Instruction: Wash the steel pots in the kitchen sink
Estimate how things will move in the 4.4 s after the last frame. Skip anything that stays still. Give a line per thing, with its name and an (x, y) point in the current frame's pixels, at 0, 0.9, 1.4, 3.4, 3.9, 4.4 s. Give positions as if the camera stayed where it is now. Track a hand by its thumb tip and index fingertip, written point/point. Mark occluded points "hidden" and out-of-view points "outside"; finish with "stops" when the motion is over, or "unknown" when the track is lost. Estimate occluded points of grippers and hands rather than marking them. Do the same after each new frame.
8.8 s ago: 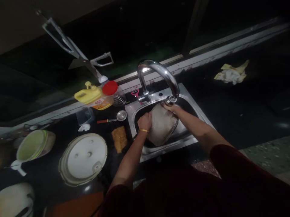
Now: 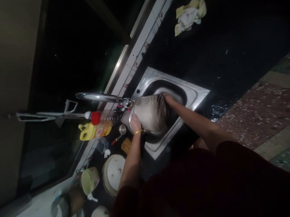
steel pressure cooker pot: (150, 113) (148, 112) (150, 113) (151, 110) (150, 107) (148, 108)
small grey scrubber: hidden hidden (160, 92) (160, 90) (161, 89) (158, 107)
left hand: (133, 114)/(138, 116) (132, 114)/(139, 117) (132, 112)/(138, 115) (133, 107)/(138, 109) (134, 106)/(136, 107) (133, 106)/(135, 106)
right hand: (161, 91)/(157, 92) (159, 105)/(156, 101) (159, 90)/(153, 91) (160, 89)/(156, 90) (160, 90)/(157, 90) (153, 114)/(151, 105)

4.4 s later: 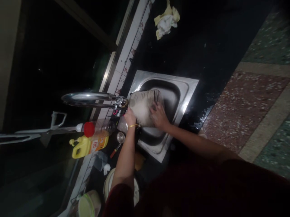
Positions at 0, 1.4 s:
small grey scrubber: (155, 105) (156, 92)
right hand: (151, 113)/(147, 105) (155, 96)/(154, 97)

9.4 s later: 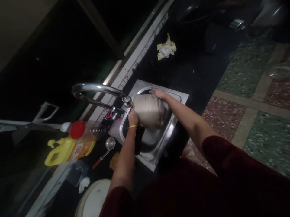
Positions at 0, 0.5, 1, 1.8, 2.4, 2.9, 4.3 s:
steel pressure cooker pot: (148, 111) (147, 111) (146, 110) (144, 121) stops
small grey scrubber: (153, 92) (153, 92) (156, 99) hidden hidden (146, 105) hidden
right hand: (151, 87)/(148, 90) (151, 94)/(149, 93) (155, 107)/(152, 102) (145, 124)/(141, 121) (144, 113)/(137, 111) (146, 112)/(142, 110) unknown

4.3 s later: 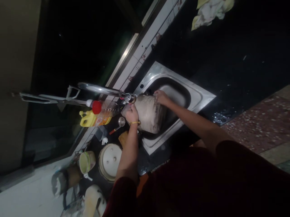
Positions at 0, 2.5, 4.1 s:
left hand: (132, 105)/(134, 109) (135, 100)/(138, 103) (146, 112)/(142, 104)

